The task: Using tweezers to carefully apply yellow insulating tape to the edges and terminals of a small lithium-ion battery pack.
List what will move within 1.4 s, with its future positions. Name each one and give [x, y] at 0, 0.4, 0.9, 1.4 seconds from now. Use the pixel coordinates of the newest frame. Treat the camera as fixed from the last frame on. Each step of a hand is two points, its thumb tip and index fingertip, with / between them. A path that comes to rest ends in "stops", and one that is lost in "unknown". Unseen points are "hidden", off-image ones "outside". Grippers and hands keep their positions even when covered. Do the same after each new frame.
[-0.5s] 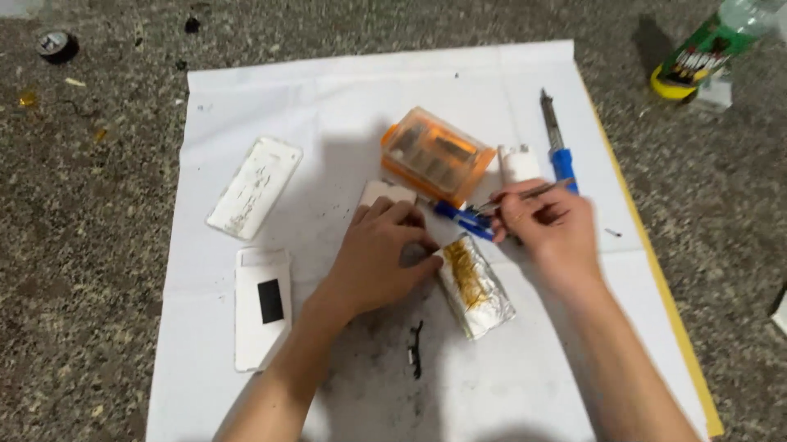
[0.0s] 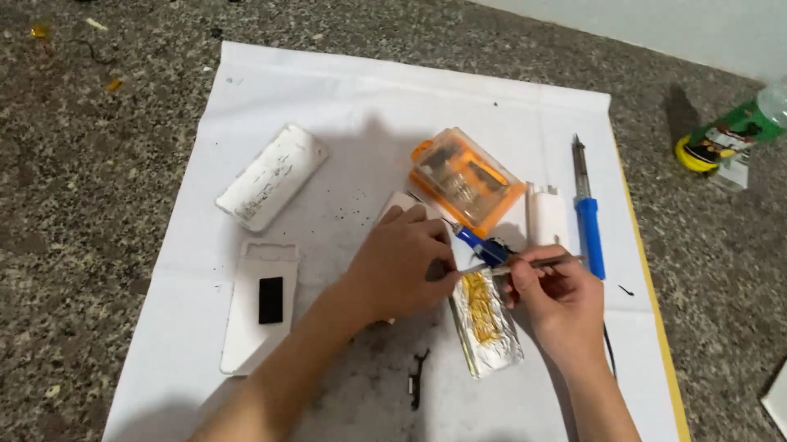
metal tweezers: [531, 265] [540, 273] [538, 274] [577, 254]
left hand: [459, 276]/[445, 271] [457, 271]/[446, 274] [465, 261]/[460, 257] [434, 260]/[396, 187]
right hand: [518, 264]/[515, 266] [515, 276]/[511, 276] [514, 276]/[507, 277] [547, 267]/[551, 256]

